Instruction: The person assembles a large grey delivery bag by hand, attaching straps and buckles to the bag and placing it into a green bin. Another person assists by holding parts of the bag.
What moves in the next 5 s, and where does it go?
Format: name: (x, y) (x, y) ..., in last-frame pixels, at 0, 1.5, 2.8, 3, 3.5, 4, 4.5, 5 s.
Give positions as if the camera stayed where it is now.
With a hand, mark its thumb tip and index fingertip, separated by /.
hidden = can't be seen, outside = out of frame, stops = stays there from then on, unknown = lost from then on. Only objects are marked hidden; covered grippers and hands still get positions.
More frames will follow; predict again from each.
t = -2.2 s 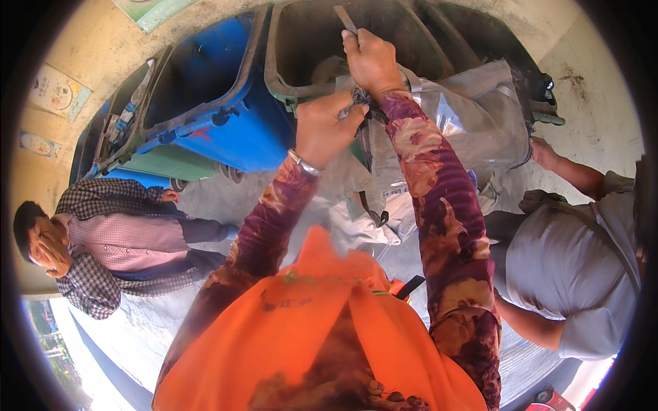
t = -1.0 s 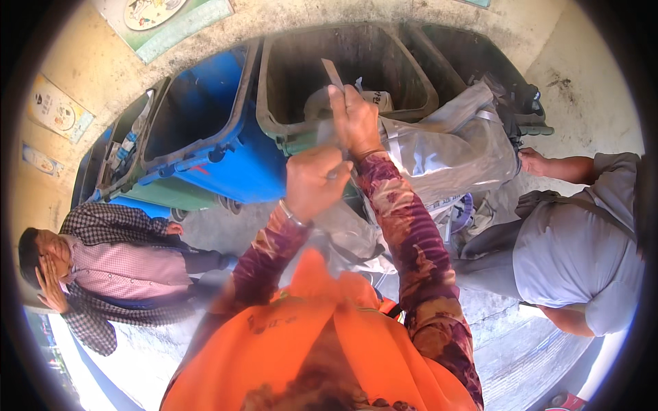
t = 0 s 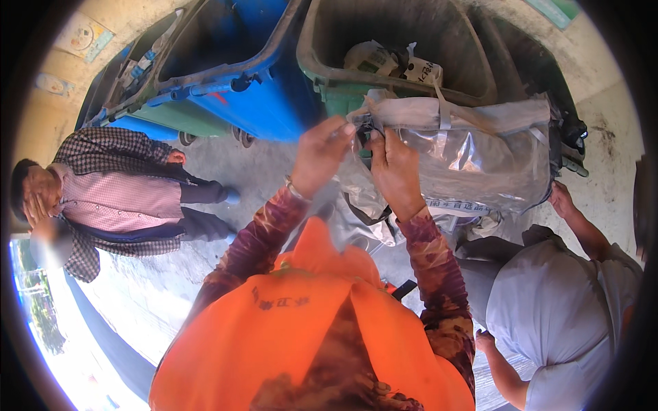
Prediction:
grey and clear plastic cover bag: (458, 156) (453, 162) (449, 174) (455, 172) (457, 164) (435, 165) (440, 167) (454, 176)
small utility knife: (374, 127) (350, 144) (347, 172) (348, 173) (342, 163) (334, 146) (369, 156) (338, 98)
left hand: (352, 127)/(348, 141) (332, 146)/(333, 148) (332, 166)/(338, 160) (330, 156)/(333, 150) (318, 142)/(318, 139) (312, 149)/(313, 144) (304, 142)/(303, 140) (322, 166)/(317, 157)
right hand: (373, 135)/(376, 145) (348, 149)/(350, 157) (346, 183)/(334, 195) (341, 184)/(337, 195) (335, 183)/(343, 183) (336, 162)/(345, 160) (362, 167)/(368, 170) (343, 112)/(355, 115)

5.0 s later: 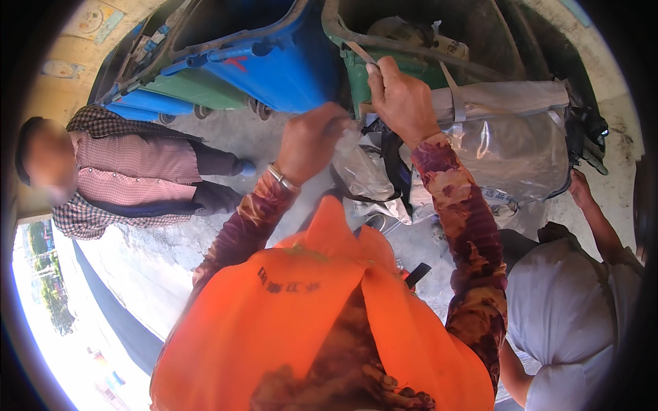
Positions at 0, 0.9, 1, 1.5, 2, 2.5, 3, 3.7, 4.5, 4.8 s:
grey and clear plastic cover bag: (483, 144) (508, 148) (509, 144) (492, 131) (475, 136) (467, 131) (471, 132) (475, 132) (477, 132) (476, 125)
small utility knife: (366, 58) (407, 16) (403, 19) (402, 13) (359, 57) (350, 94) (378, 103) (405, 109) (406, 106) (405, 101)
left hand: (347, 125)/(343, 115) (403, 127)/(376, 137) (394, 135)/(369, 145) (295, 118)/(287, 139) (301, 111)/(312, 111) (307, 122)/(310, 128) (328, 102)/(330, 120) (354, 82)/(374, 94) (368, 111)/(369, 130) (363, 127)/(357, 143)
right hand: (370, 71)/(383, 76) (405, 27)/(414, 38) (405, 28)/(415, 39) (400, 21)/(409, 30) (360, 66)/(363, 74) (340, 115)/(343, 119) (350, 127)/(357, 105) (380, 112)/(377, 111) (387, 117)/(382, 120) (389, 112)/(383, 118)

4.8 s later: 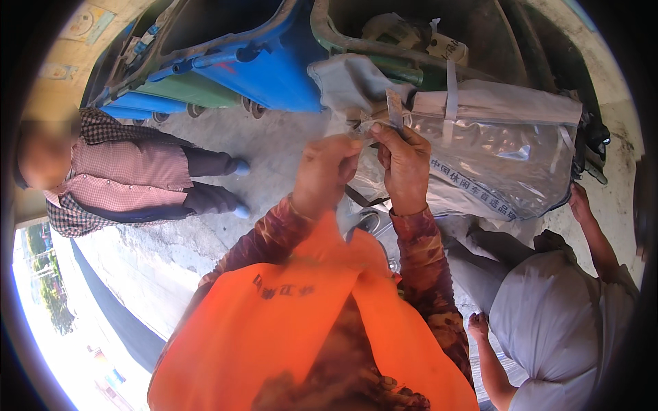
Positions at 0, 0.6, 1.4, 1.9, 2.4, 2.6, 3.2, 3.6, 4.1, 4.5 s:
grey and clear plastic cover bag: (473, 144) (471, 147) (478, 145) (482, 145) (491, 150) (484, 154) (488, 176) (486, 166) (468, 176) (476, 185)
small utility knife: (397, 115) (442, 103) (440, 77) (461, 51) (483, 119) (460, 180) (471, 264) (480, 257) (493, 263) (486, 286)
left hand: (350, 144)/(343, 163) (358, 180)/(354, 194) (330, 159)/(322, 189) (308, 94)/(308, 120) (370, 112)/(367, 135) (395, 152)/(385, 158) (415, 228)/(410, 225) (425, 226)/(418, 223) (432, 217)/(427, 217) (454, 220)/(450, 217)
right hand: (378, 127)/(373, 133) (421, 95)/(412, 105) (424, 80)/(417, 94) (439, 51)/(430, 63) (468, 114)/(454, 115) (452, 178)/(437, 178) (467, 258)/(455, 250) (476, 249)/(466, 244) (492, 254)/(482, 245) (478, 281)/(475, 261)

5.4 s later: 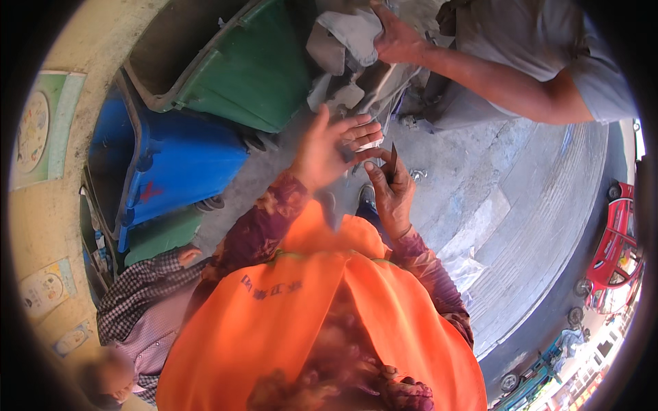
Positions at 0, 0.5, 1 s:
small utility knife: (392, 164) (384, 227) (373, 257)
left hand: (323, 105)/(369, 120) (366, 222)/(373, 221) (364, 255)/(376, 243)
right hand: (369, 168)/(371, 157) (381, 226)/(382, 226) (373, 261)/(372, 257)

